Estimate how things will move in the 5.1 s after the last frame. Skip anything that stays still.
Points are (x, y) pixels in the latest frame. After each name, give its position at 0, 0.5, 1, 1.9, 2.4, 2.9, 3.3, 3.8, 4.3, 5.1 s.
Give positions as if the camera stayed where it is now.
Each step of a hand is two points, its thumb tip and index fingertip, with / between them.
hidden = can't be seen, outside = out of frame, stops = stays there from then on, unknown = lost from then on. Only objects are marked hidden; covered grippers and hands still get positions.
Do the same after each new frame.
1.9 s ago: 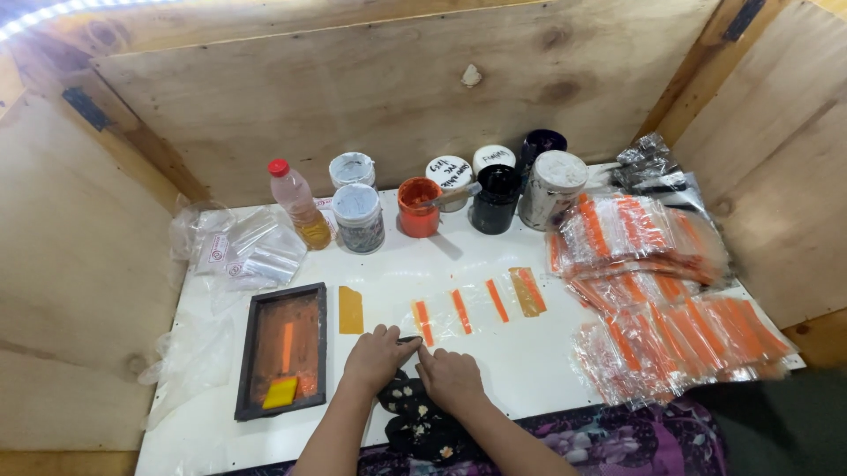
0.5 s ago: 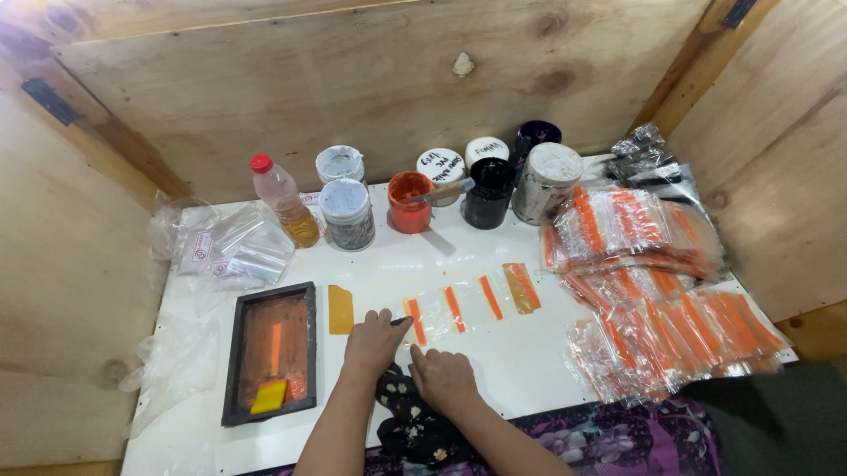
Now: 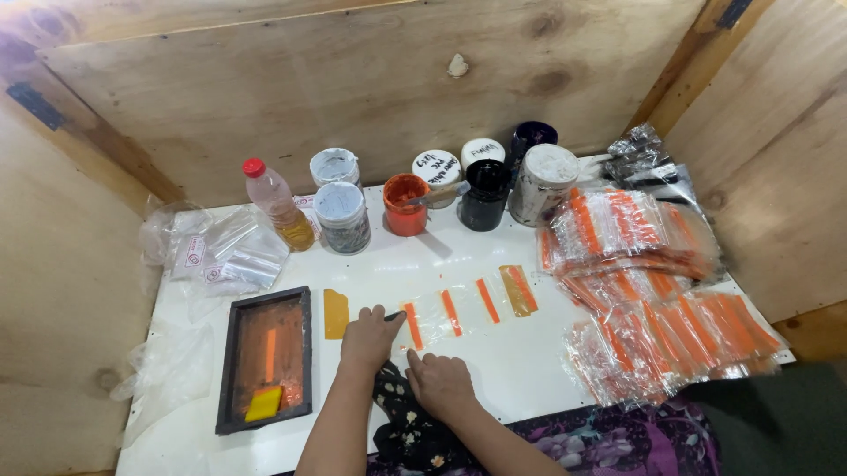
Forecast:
black floral cloth: (405, 420) (404, 417) (405, 421) (406, 420) (421, 429) (433, 417) (432, 417) (431, 425) (417, 426) (449, 430)
clear plastic sheet with orange stripes: (453, 312) (453, 312) (453, 312) (453, 312) (453, 312) (453, 312) (453, 312) (454, 313) (462, 313) (470, 313)
left hand: (377, 339)/(402, 313) (381, 330)/(399, 299) (375, 345)/(400, 315) (370, 323)/(372, 296) (403, 359)/(409, 338) (397, 365)/(412, 339) (392, 369)/(414, 341) (375, 377)/(375, 354) (363, 370)/(362, 357) (427, 340)/(421, 327)
right hand: (407, 371)/(410, 352) (408, 370)/(410, 353) (407, 370)/(410, 351) (409, 371)/(412, 353) (415, 367)/(406, 351) (435, 336)/(420, 336) (413, 342)/(403, 339) (407, 321)/(396, 313) (412, 329)/(410, 332) (431, 335)/(421, 325)

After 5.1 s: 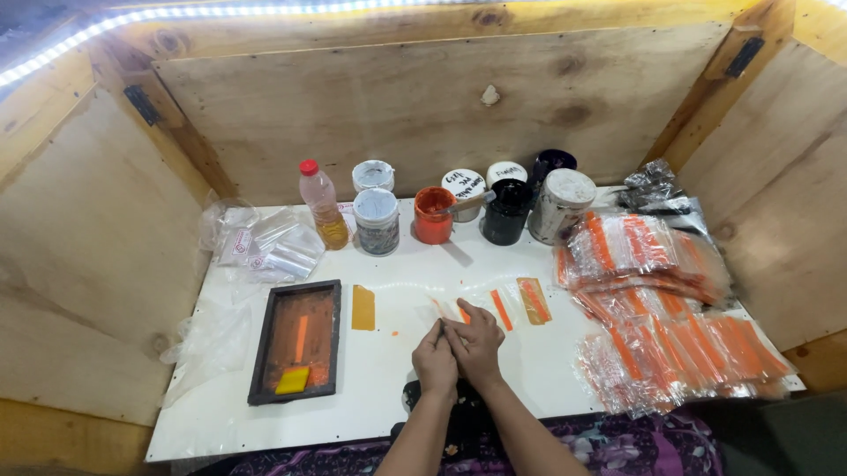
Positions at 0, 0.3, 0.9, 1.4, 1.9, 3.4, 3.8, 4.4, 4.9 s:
black floral cloth: (461, 415) (452, 419) (447, 425) (449, 427) (448, 426) (450, 427) (444, 417) stops
left hand: (445, 330)/(440, 320) (430, 332)/(437, 325) (427, 343)/(430, 334) (430, 344)/(426, 335) (424, 346)/(422, 334) (435, 351)/(434, 340) (400, 367)/(394, 354) (435, 351)/(391, 330) (449, 359)/(422, 330)
right hand: (448, 328)/(440, 319) (437, 350)/(429, 332) (434, 355)/(429, 336) (435, 355)/(432, 339) (437, 359)/(441, 332) (443, 348)/(437, 340) (453, 348)/(448, 344) (459, 346)/(451, 338) (451, 348)/(446, 335)

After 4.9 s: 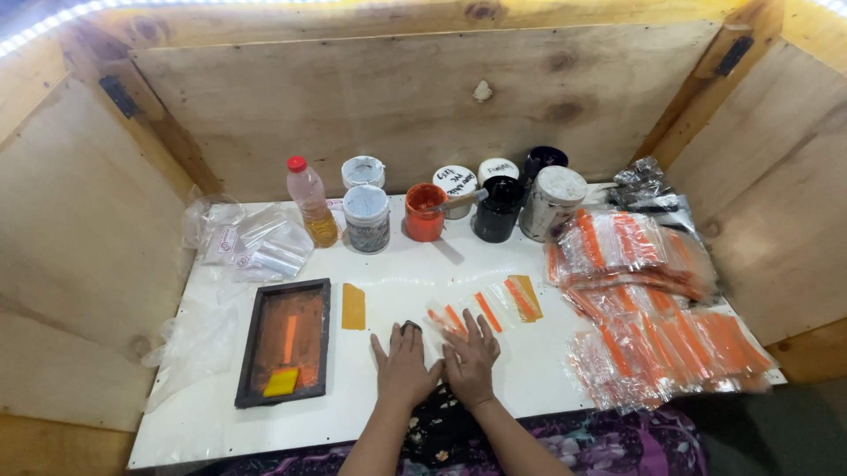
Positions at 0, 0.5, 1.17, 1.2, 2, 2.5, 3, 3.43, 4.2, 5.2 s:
black floral cloth: (437, 420) (446, 406) (456, 402) stops
clear plastic sheet with orange stripes: (482, 312) (470, 320) (472, 320) (473, 321) (458, 315) (456, 312) (453, 315) stops
left hand: (444, 357)/(417, 328) (406, 331)/(409, 347) (407, 326)/(409, 346) (414, 327)/(412, 346) (385, 314)/(391, 319) (374, 314)/(380, 317) (380, 334)/(381, 334) (383, 344)/(384, 346) (371, 322)/(379, 344) (373, 336)/(378, 346)
right hand: (446, 346)/(441, 334) (533, 307)/(536, 301) (540, 309)/(539, 312) (540, 310)/(540, 312) (505, 319)/(536, 306) stops

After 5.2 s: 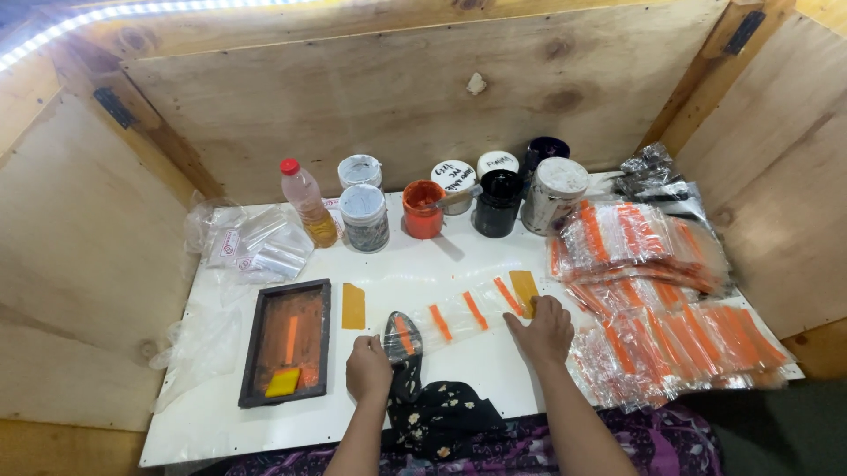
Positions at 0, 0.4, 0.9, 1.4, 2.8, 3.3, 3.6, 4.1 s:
clear plastic sheet with orange stripes: (450, 320) (446, 321) (451, 320) (455, 322) (454, 326) (472, 315) (571, 309) (678, 346)
left hand: (372, 337)/(378, 346) (368, 335)/(376, 346) (384, 351)/(377, 347) (377, 340)/(374, 342) (378, 368)/(384, 349) (392, 346)/(399, 322) (491, 346)/(493, 310) (619, 376)/(608, 328)
right hand: (506, 315)/(534, 301) (526, 304)/(535, 300) (522, 310)/(524, 312) (529, 309)/(525, 315) (535, 315)/(526, 307) (554, 306)/(543, 296) (679, 309)/(669, 298) (780, 352)/(771, 339)

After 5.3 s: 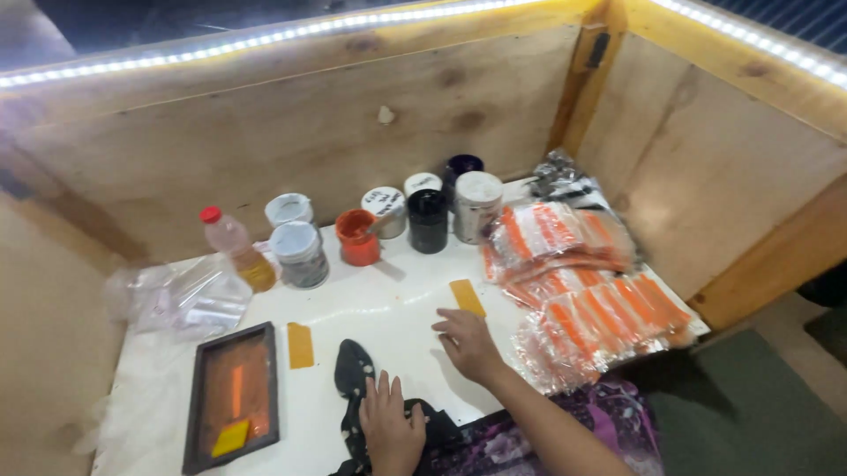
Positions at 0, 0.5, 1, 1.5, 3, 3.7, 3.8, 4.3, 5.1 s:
black floral cloth: (364, 407) (329, 418) (296, 349) (288, 312) (432, 267) (434, 327) (432, 340) (410, 350) (376, 278)
left hand: (417, 407)/(397, 380) (390, 415)/(350, 389) (365, 384)/(337, 361) (360, 364)/(329, 339) (463, 337)/(444, 299) (474, 373)/(459, 334) (472, 384)/(453, 342) (461, 389)/(433, 352) (433, 344)/(412, 317)
right hand: (443, 336)/(435, 330) (328, 389)/(325, 365) (299, 362)/(304, 334) (293, 338)/(301, 311) (421, 290)/(438, 268) (430, 324)/(450, 299) (424, 333)/(450, 309) (421, 329)/(435, 305) (391, 290)/(402, 269)

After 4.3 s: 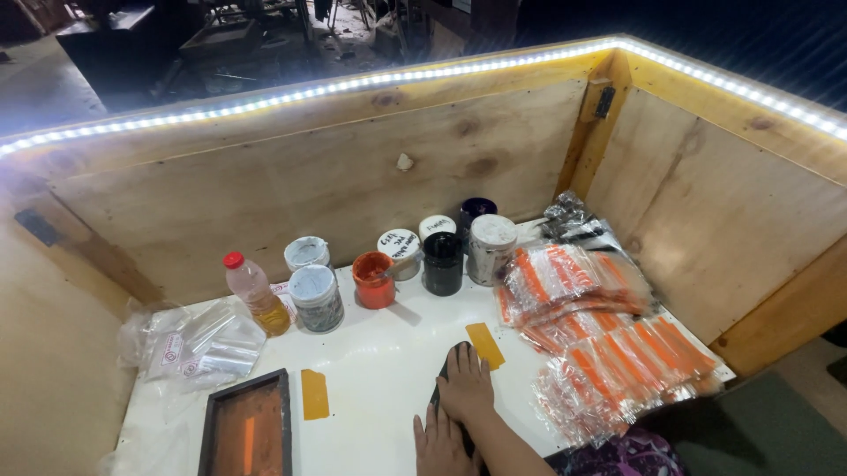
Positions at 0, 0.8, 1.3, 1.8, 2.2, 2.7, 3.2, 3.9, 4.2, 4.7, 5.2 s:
black floral cloth: (450, 407) (424, 362) (406, 356) (410, 389) (424, 429) (417, 445) (411, 435) (399, 403) (394, 393) (379, 370) (381, 353)
left hand: (484, 441)/(455, 400) (454, 392)/(430, 361) (407, 371)/(388, 342) (406, 391)/(390, 353) (418, 424)/(404, 384) (438, 452)/(401, 432) (422, 429)/(397, 398) (407, 395)/(385, 369) (403, 383)/(380, 358) (388, 359)/(364, 338) (389, 345)/(366, 324)
right hand: (440, 375)/(454, 348) (409, 334)/(420, 312) (403, 326)/(416, 304) (408, 351)/(421, 325) (421, 384)/(434, 353) (428, 396)/(440, 364) (423, 393)/(433, 362) (405, 369)/(410, 343) (399, 358)/(405, 333) (382, 340)/(373, 322) (390, 324)/(397, 302)

